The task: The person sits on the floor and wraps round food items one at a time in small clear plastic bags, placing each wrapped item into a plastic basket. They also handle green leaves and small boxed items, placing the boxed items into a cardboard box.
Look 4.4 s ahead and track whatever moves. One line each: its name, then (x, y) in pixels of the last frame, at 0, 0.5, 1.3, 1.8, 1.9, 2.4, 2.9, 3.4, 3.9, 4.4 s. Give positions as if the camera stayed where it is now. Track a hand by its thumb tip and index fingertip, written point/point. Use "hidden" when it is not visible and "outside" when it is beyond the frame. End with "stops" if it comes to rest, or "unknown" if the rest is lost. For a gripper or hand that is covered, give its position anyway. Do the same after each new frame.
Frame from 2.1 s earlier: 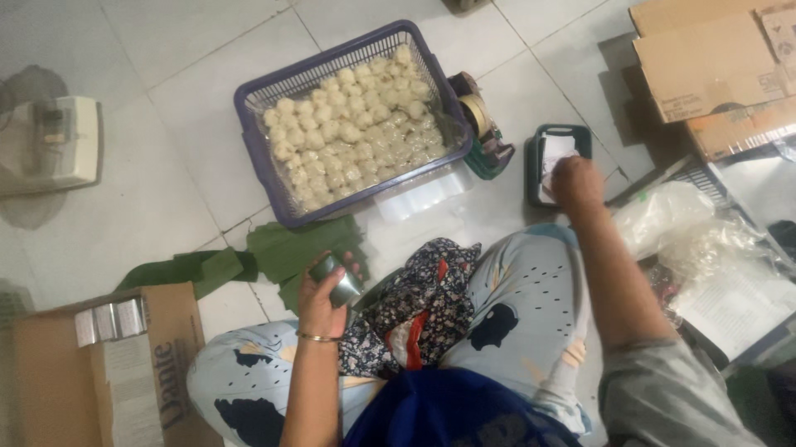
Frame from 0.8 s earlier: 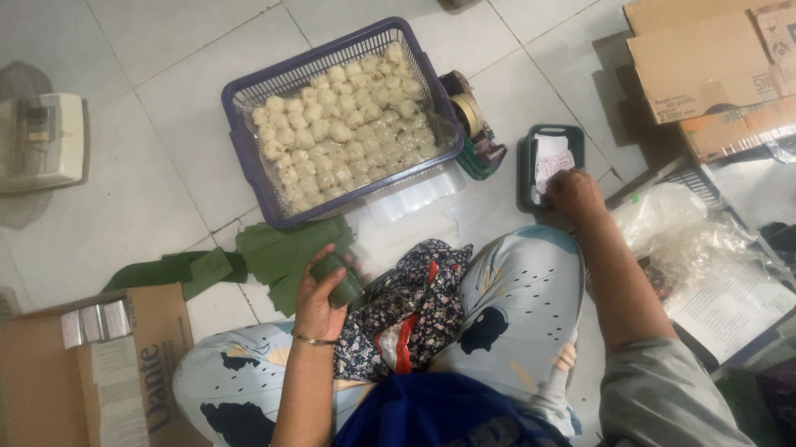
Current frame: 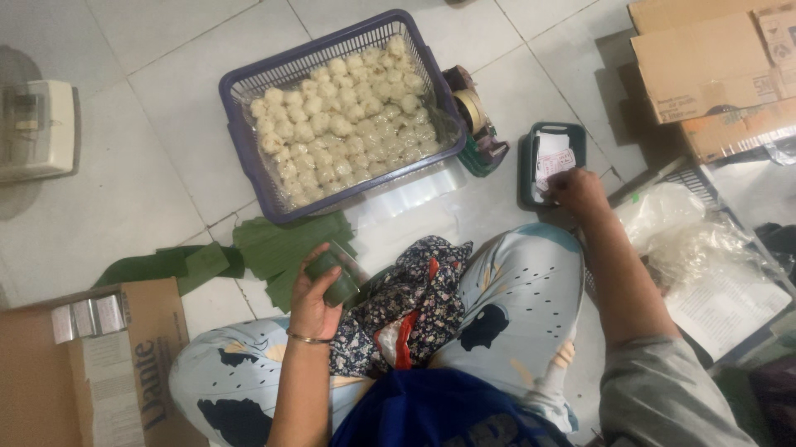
green leaf-wrapped packet: (333, 277) (339, 276) (315, 284) (310, 283) (310, 283) (307, 278) (358, 271) (370, 262) (367, 253) (362, 257)
white paper label with red print: hidden hidden (340, 265) (324, 280) (319, 284) (308, 264) hidden hidden hidden hidden
left hand: (339, 272)/(326, 246) (348, 268)/(337, 247) (321, 277)/(308, 257) (320, 275)/(306, 254) (322, 275)/(305, 254) (309, 285)/(298, 250) (331, 264)/(344, 259) (347, 254)/(349, 253) (372, 265)/(363, 259) (361, 268)/(356, 264)
right hand: (546, 192)/(549, 186) (572, 159)/(575, 156) (352, 266)/(348, 251) (334, 280)/(331, 264) (333, 282)/(329, 266) (334, 298)/(314, 266) (517, 128)/(517, 120) (504, 150)/(500, 149) (484, 170)/(486, 169) (379, 259)/(392, 249)

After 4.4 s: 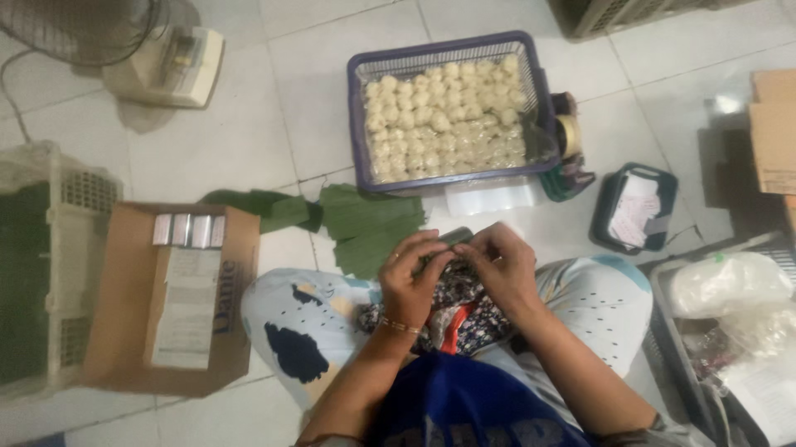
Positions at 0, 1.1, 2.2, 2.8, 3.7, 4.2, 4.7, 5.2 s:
green leaf-wrapped packet: (448, 241) (244, 280) hidden hidden hidden hidden hidden hidden
small clear plastic sheet: hidden hidden (470, 240) (492, 233) (472, 243) (430, 213) (507, 128) (527, 28)
left hand: (447, 250)/(444, 244) (243, 266)/(226, 268) (427, 247)/(428, 247) (486, 266)/(493, 248) (474, 229)/(462, 246) (386, 185)/(391, 182) (500, 126)/(516, 116) (536, 46)/(541, 22)
right hand: (460, 248)/(473, 243) (406, 250)/(405, 236) (514, 221)/(516, 214) (523, 210)/(526, 202) (487, 215)/(485, 214) (470, 232)/(471, 231) (456, 239)/(457, 239) (447, 243)/(448, 239)

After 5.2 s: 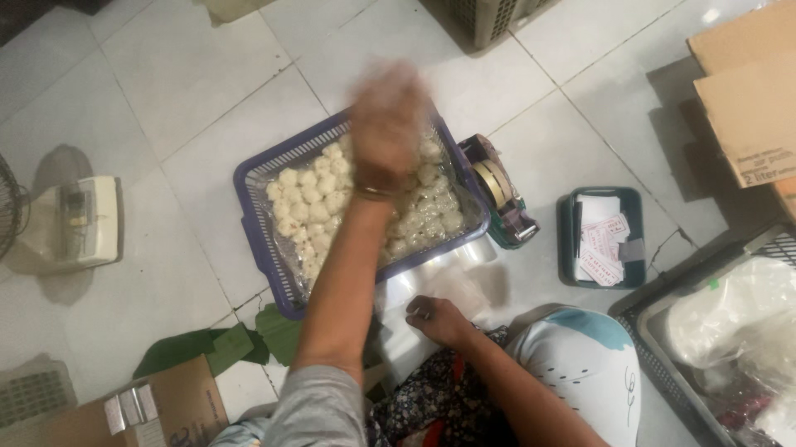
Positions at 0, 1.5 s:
small clear plastic sheet: (392, 89) (365, 284)
left hand: (411, 103)/(402, 81) (359, 284)/(351, 266)
right hand: (410, 320)/(412, 310) (394, 320)/(401, 276)

